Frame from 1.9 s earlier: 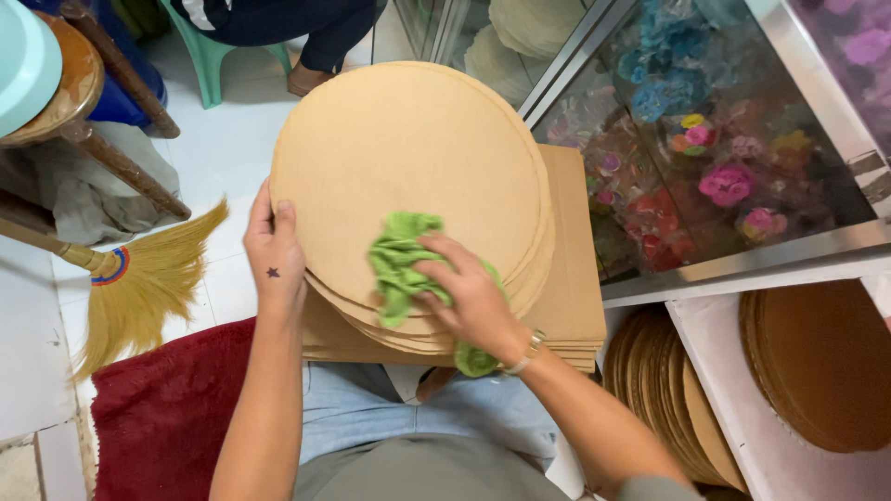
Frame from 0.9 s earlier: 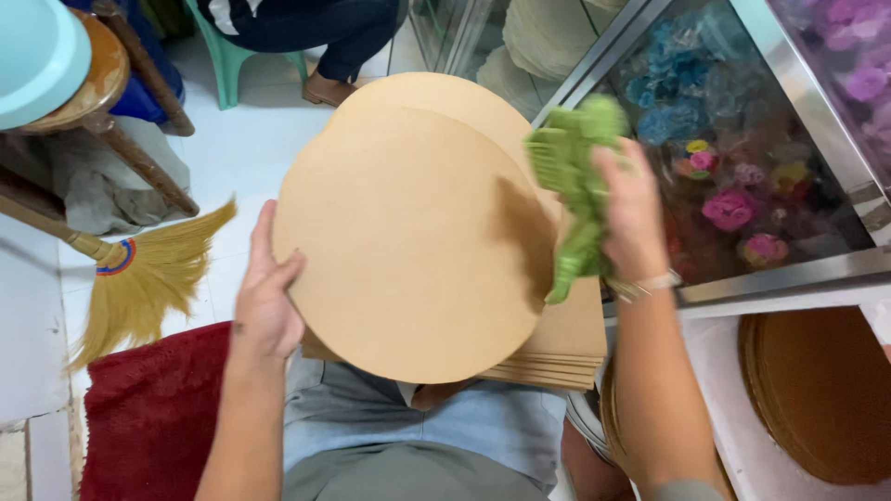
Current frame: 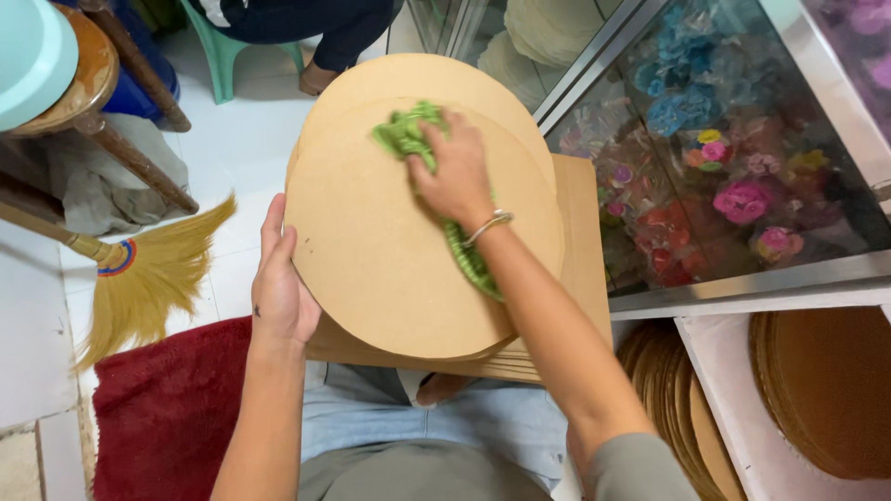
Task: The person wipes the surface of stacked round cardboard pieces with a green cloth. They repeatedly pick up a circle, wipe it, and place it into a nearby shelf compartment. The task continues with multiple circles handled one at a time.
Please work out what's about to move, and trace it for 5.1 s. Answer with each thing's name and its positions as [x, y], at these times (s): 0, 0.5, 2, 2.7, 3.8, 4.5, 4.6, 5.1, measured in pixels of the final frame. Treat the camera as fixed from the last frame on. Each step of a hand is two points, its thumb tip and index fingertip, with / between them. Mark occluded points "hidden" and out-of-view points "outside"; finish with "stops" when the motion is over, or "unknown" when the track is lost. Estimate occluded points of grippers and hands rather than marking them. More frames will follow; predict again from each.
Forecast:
green striped cloth: [429, 160] [428, 237] [582, 254] [582, 254] [582, 254] [535, 264] [527, 270] [451, 181]
round cardboard piece: [425, 227] [422, 228] [369, 190] [835, 452] [848, 381] stops
left hand: [288, 234]/[274, 200] [305, 246]/[277, 205] [250, 341]/[204, 289] [458, 241]/[421, 188] [468, 280]/[431, 222] [408, 251]/[414, 223] [407, 255]/[410, 223] [407, 254]/[408, 228]
right hand: [404, 164]/[412, 130] [418, 211]/[413, 191] [653, 277]/[560, 230] outside [882, 448]/[850, 470] [453, 276]/[473, 215] [455, 285]/[465, 230] [392, 173]/[395, 134]

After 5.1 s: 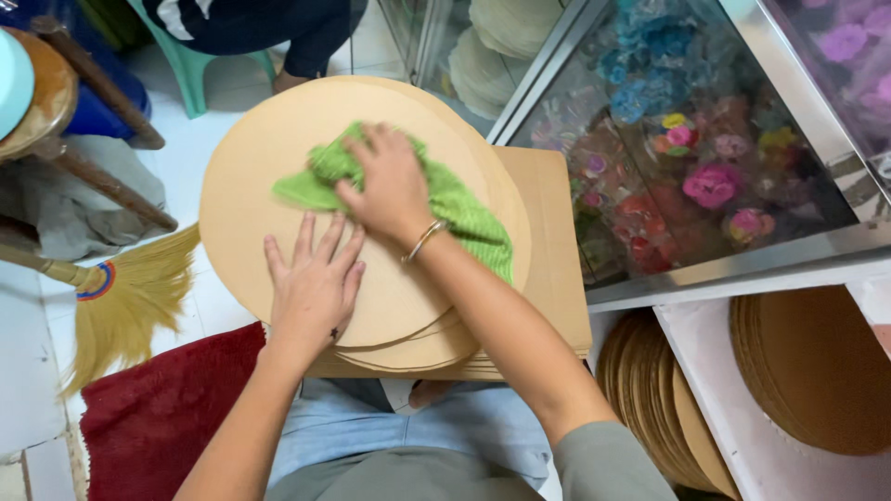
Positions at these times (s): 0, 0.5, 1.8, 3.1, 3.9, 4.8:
green striped cloth: [397, 188] [441, 159] [302, 214] [395, 308] [580, 286] [783, 395]
round cardboard piece: [348, 213] [348, 213] [363, 213] [431, 261] [463, 268] [500, 323]
round cardboard piece: hidden hidden hidden [248, 176] [190, 241] [190, 241]
left hand: [362, 265]/[363, 237] [339, 253]/[304, 222] [218, 238]/[207, 212] [266, 225]/[200, 201] [376, 247]/[337, 193] [181, 183]/[287, 148]
right hand: [345, 182]/[345, 141] [433, 159]/[448, 132] [264, 225]/[246, 181] [365, 328]/[337, 286] [601, 237]/[600, 233] [772, 400]/[765, 355]

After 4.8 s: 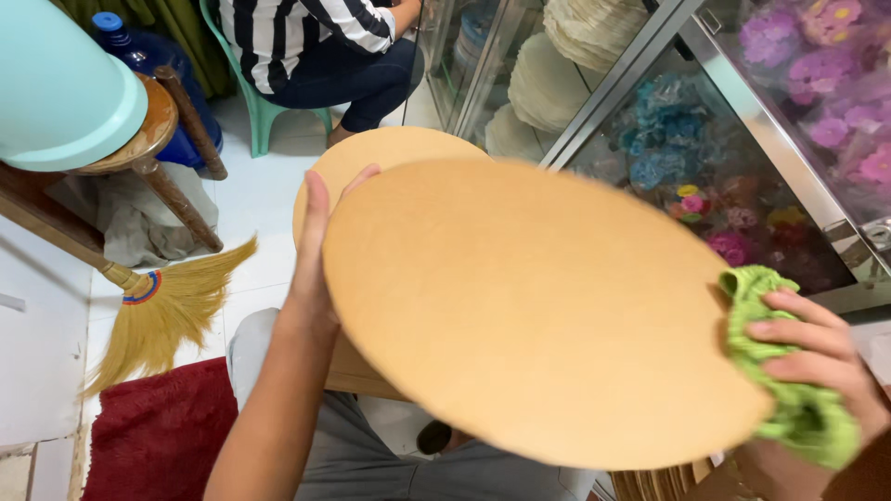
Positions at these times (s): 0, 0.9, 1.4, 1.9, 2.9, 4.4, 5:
green striped cloth: [780, 369] [481, 206] [402, 235] [393, 245] [490, 245] [446, 221] [446, 221]
round cardboard piece: [543, 313] [411, 242] [419, 207] [427, 232] [432, 236] [156, 228] [647, 435]
left hand: [315, 178]/[382, 167] [347, 246]/[336, 222] [338, 242]/[339, 219] [353, 255]/[341, 230] [333, 234]/[337, 222] [92, 399]/[104, 338] [521, 437]/[532, 441]
right hand: [779, 401]/[772, 365] [437, 192]/[443, 166] [347, 238]/[330, 194] [346, 227]/[341, 195] [449, 227]/[454, 199] [520, 242]/[459, 222] outside

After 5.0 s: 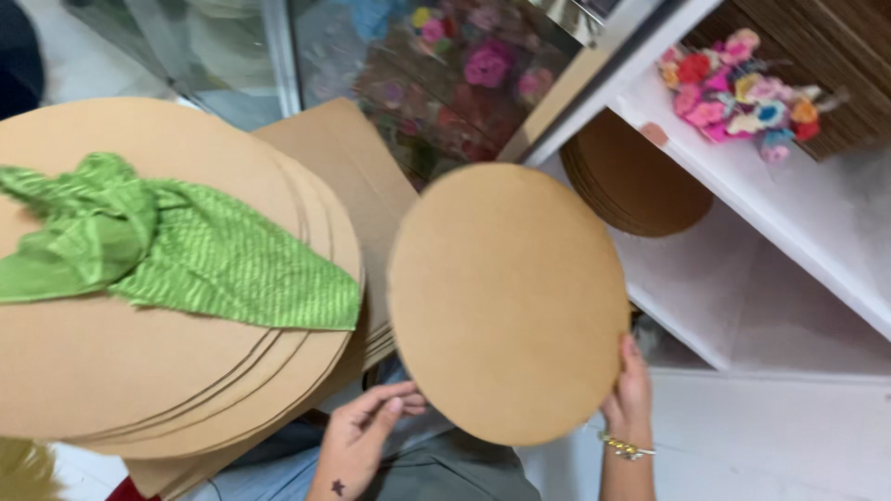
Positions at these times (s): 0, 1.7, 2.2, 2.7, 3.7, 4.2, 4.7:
green striped cloth: [160, 244] [160, 244] [147, 252] [160, 240] [155, 247] [214, 328] [350, 213]
round cardboard piece: [508, 303] [605, 228] stops
round cardboard piece: [118, 264] [118, 264] [118, 264] [118, 264] [108, 285] [123, 286] [98, 289]
right hand: [624, 341]/[611, 329] [487, 247]/[472, 237] [114, 311]/[74, 232] [65, 328]/[46, 270] [23, 240]/outside [135, 373]/[79, 349] [305, 166]/[302, 142]

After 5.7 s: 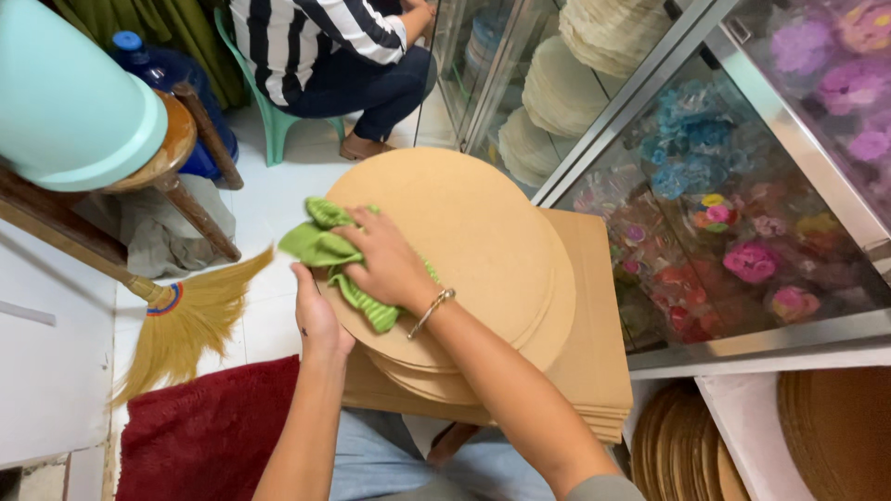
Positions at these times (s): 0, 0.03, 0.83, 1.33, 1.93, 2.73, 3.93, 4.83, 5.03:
green striped cloth: [348, 257] [342, 267] [420, 318] [519, 283] [464, 316] [521, 226] [628, 249] [401, 272] [396, 251]
round cardboard piece: [434, 257] [432, 256] [448, 259] [442, 262] [453, 268] [450, 246] [450, 282] [442, 276] [438, 252]
left hand: [294, 265]/[314, 241] [290, 265]/[312, 240] [348, 261]/[308, 236] [381, 272]/[333, 240] [349, 244]/[374, 234] [356, 261]/[356, 240] [342, 262]/[363, 254] [307, 266]/[337, 243] [352, 289]/[346, 252]
right hand: [342, 267]/[329, 231] [341, 275]/[325, 240] [441, 293]/[434, 292] [529, 254]/[555, 239] [420, 301]/[437, 252] [522, 177]/[535, 177] [629, 249]/[643, 217] [332, 284]/[311, 241] [336, 260]/[329, 223]

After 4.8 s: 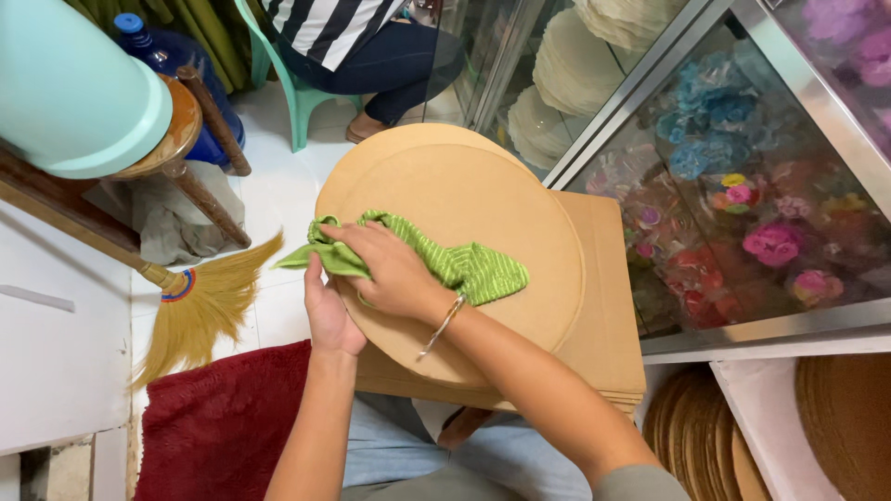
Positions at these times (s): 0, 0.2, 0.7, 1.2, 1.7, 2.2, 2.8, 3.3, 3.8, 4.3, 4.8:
green striped cloth: [411, 257] [405, 237] [506, 181] [490, 234] [416, 295] [480, 268] [536, 287] [413, 307] [564, 287] [535, 274] [506, 262]
round cardboard piece: [452, 262] [448, 238] [447, 242] [451, 245] [448, 245] [448, 245] [447, 240] [459, 245] [332, 244] [477, 304] outside
left hand: [315, 252]/[346, 229] [362, 275]/[355, 238] [368, 284]/[346, 239] [319, 252]/[353, 229] [303, 276]/[344, 241] [367, 263]/[335, 231] [371, 267]/[340, 234] [352, 258]/[337, 234] [201, 319]/[215, 279] [325, 339]/[332, 298] [396, 281]/[354, 244]
right hand: [341, 270]/[319, 226] [345, 246]/[337, 208] [460, 157]/[481, 142] [439, 221]/[459, 203] [382, 283]/[386, 267] [418, 263]/[429, 224] [531, 214]/[530, 193] [392, 327]/[379, 306] [633, 223]/[636, 202] [629, 388]/[645, 344] outside

